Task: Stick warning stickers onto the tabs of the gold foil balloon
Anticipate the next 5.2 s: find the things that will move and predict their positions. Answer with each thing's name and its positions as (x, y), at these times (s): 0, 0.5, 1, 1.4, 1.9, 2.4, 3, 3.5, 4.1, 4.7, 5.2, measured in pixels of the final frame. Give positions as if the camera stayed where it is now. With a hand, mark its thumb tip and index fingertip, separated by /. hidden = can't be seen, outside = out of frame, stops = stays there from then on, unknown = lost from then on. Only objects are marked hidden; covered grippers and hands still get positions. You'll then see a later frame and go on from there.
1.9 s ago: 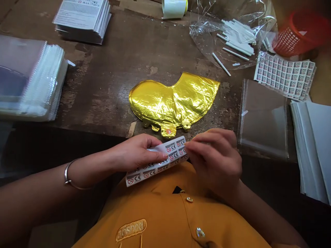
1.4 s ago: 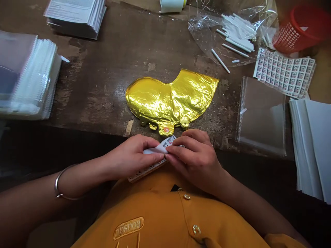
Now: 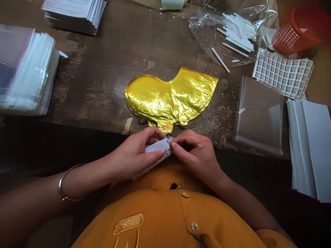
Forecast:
sheet of CE warning stickers: (155, 156) (158, 160) (157, 163) (155, 170) (152, 158) (158, 146) stops
small warning sticker: (170, 141) (174, 138) (176, 144) (170, 153) (203, 110) (169, 114) (166, 114) (163, 119) (163, 119) (163, 120) (165, 116)
left hand: (168, 149)/(167, 141) (167, 149)/(176, 149) (166, 156)/(167, 157) (166, 158)/(169, 161) (152, 149)/(154, 120) (151, 144)/(151, 148) (149, 142)/(150, 146) (150, 141)/(149, 146) (150, 142)/(151, 145) (149, 140)/(152, 144) (151, 143)/(150, 146)
right hand: (172, 144)/(170, 147) (176, 151)/(174, 155) (187, 139)/(180, 135) (173, 156)/(173, 153) (200, 113)/(200, 116) (173, 113)/(173, 116) (171, 111)/(171, 116) (167, 115)/(168, 119) (167, 115)/(168, 120) (167, 118)/(169, 121) (172, 108)/(175, 108)

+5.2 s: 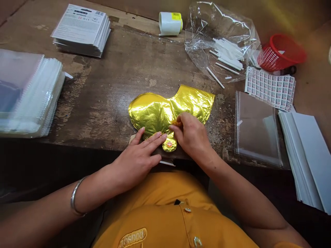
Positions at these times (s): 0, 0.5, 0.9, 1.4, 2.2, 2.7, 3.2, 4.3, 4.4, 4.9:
sheet of CE warning stickers: (163, 163) (165, 164) (167, 166) (180, 167) (171, 159) (173, 160) (174, 161) (166, 167) (169, 164) (170, 171)
gold foil balloon: (171, 112) (171, 112) (172, 113) (173, 108) (173, 106) (174, 106) hidden (218, 75) stops
left hand: (155, 160)/(154, 164) (154, 161)/(152, 165) (157, 163)/(156, 165) (168, 165)/(166, 168) (169, 156)/(167, 154) (167, 156)/(165, 158) (167, 155)/(163, 160) (177, 167)/(166, 166) (173, 167)/(163, 165) (170, 174)/(166, 151)
right hand: (174, 124)/(177, 124) (178, 141)/(170, 132) (175, 137)/(177, 140) (178, 124)/(184, 127) (179, 112)/(186, 125) (179, 125)/(178, 123) unknown

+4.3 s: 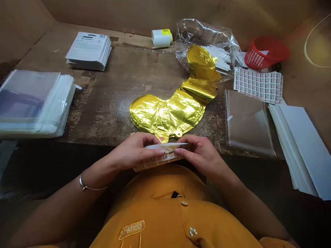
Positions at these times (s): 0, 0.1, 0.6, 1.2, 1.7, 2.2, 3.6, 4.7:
sheet of CE warning stickers: (159, 156) (162, 154) (162, 158) (147, 176) (149, 177) (150, 181) (158, 174) (155, 161)
small warning sticker: hidden hidden hidden (168, 156) (168, 155) (168, 159) (173, 153) (188, 122)
left hand: (168, 154)/(160, 156) (165, 154)/(158, 155) (162, 159)/(159, 142) (169, 163)/(162, 168) (169, 162)/(166, 168) (171, 164)/(168, 171) (168, 159)/(175, 159) (156, 159)/(158, 137)
right hand: (174, 151)/(175, 150) (174, 150)/(178, 149) (171, 153)/(174, 154) (173, 155)/(173, 160) (171, 162)/(169, 160) (171, 161)/(169, 164) (178, 160)/(176, 163) (186, 126)/(186, 129)

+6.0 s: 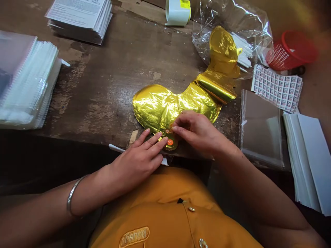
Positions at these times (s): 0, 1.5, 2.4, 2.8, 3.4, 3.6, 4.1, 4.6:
sheet of CE warning stickers: (161, 162) (161, 161) (164, 154) (165, 153) (167, 150) (163, 166) (176, 158) (174, 152)
gold foil balloon: (176, 109) (176, 109) (175, 110) (204, 81) (230, 56) stops
left hand: (161, 159)/(159, 159) (157, 157)/(157, 161) (164, 154)/(165, 154) (160, 151)/(167, 152) (165, 153)/(169, 155) (181, 157)/(169, 158) (173, 159)/(165, 140) (158, 156)/(153, 139)
right hand: (174, 127)/(175, 133) (179, 141)/(168, 135) (183, 127)/(184, 118) (220, 84)/(215, 84) (236, 98)/(224, 95) (186, 166)/(186, 160) (196, 153)/(200, 135) (203, 160)/(205, 135)

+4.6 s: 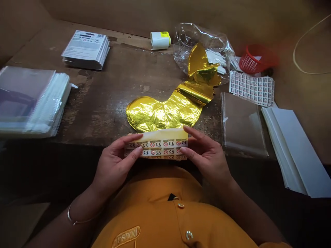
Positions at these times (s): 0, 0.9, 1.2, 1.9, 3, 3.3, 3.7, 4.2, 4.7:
sheet of CE warning stickers: (158, 144) (163, 153) (161, 156) (161, 154) (155, 163) (149, 166) (148, 166) (144, 167) (145, 167)
left hand: (145, 148)/(142, 136) (143, 151)/(142, 153) (144, 152)/(140, 154) (157, 155)/(154, 137) (161, 154)/(160, 157) (162, 151)/(158, 156) stops
right hand: (180, 148)/(181, 128) (186, 153)/(184, 153) (183, 155)/(182, 152) (175, 152)/(173, 153) (171, 147)/(171, 148) (173, 151)/(170, 149) (173, 152)/(170, 152) (175, 152)/(170, 153) (169, 147)/(168, 143)

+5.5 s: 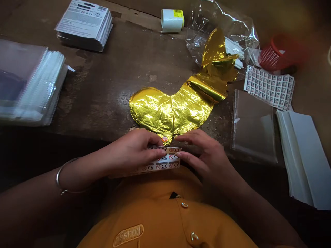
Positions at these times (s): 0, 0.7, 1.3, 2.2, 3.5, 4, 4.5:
sheet of CE warning stickers: (153, 164) (148, 166) (157, 154) (160, 154) (158, 150) (157, 149) (162, 148)
small warning sticker: (175, 149) (180, 148) (166, 129) (161, 130) (165, 123) hidden hidden
left hand: (167, 153)/(159, 159) (165, 152)/(155, 157) (155, 153)/(153, 154) (155, 152)/(154, 154) (153, 148)/(150, 151) (154, 147)/(150, 150) (156, 146)/(154, 148)
right hand: (177, 152)/(175, 144) (183, 157)/(179, 158) (171, 125)/(171, 129) (166, 127)/(167, 130) (171, 125)/(170, 128) (167, 134)/(163, 137) (173, 115)/(172, 121)

